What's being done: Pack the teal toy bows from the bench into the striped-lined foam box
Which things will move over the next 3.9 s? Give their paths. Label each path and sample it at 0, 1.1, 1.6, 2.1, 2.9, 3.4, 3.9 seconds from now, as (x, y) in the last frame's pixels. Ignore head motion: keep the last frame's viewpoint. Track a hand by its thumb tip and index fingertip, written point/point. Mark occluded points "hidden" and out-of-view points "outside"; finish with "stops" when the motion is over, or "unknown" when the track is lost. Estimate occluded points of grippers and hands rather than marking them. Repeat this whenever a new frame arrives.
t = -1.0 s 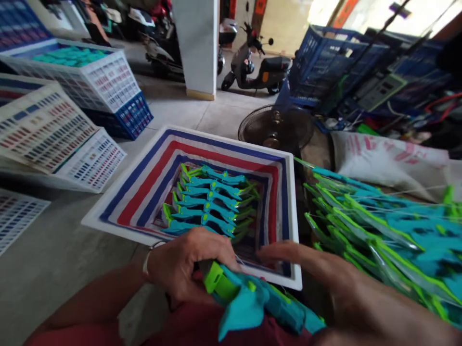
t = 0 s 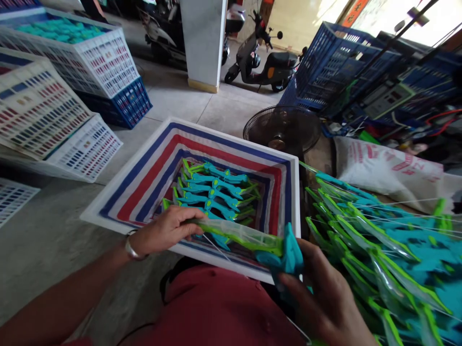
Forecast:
teal and green toy bow: (289, 269) (257, 276) (213, 216) (198, 229) (200, 234) stops
left hand: (200, 226)/(205, 225) (193, 195)/(193, 197) (148, 167)/(149, 167) (192, 230)/(196, 223) (192, 225)/(194, 228) (191, 228)/(196, 226) (195, 235)/(198, 227)
right hand: (282, 273)/(284, 246) (268, 290)/(269, 311) (221, 221)/(222, 216) (206, 231)/(206, 228) (212, 235)/(211, 230) stops

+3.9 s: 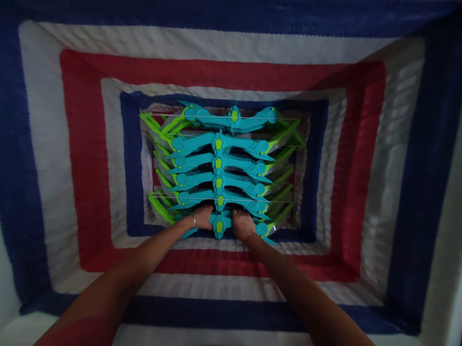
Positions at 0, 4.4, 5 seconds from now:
teal and green toy bow: hidden (254, 193) (219, 203)
left hand: (215, 229)/(216, 213) (216, 214)/(214, 209) (209, 219)/(210, 211)
right hand: (236, 222)/(234, 214) (266, 211)/(267, 192) (232, 201)/(231, 200)

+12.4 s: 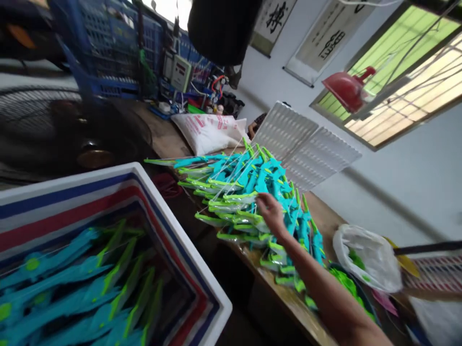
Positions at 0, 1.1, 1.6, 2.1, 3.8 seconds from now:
teal and green toy bow: hidden hidden hidden (5, 266) outside

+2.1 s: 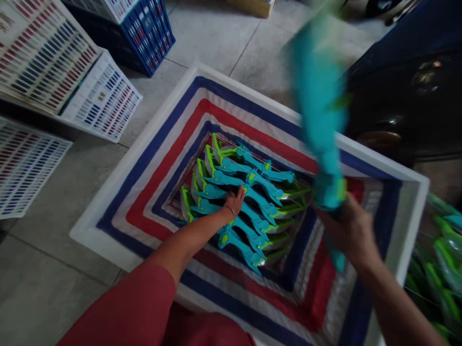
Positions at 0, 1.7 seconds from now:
teal and green toy bow: (332, 190) (319, 163)
right hand: (318, 207)/(327, 206) (279, 153)/(276, 162)

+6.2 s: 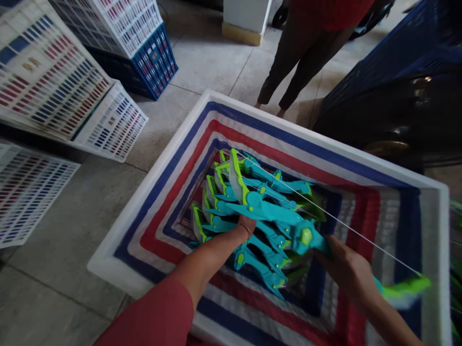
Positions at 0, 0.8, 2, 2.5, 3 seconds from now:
teal and green toy bow: (305, 236) (264, 193) hidden hidden (262, 189)
right hand: (314, 243)/(323, 250) (276, 194)/(275, 192) unknown

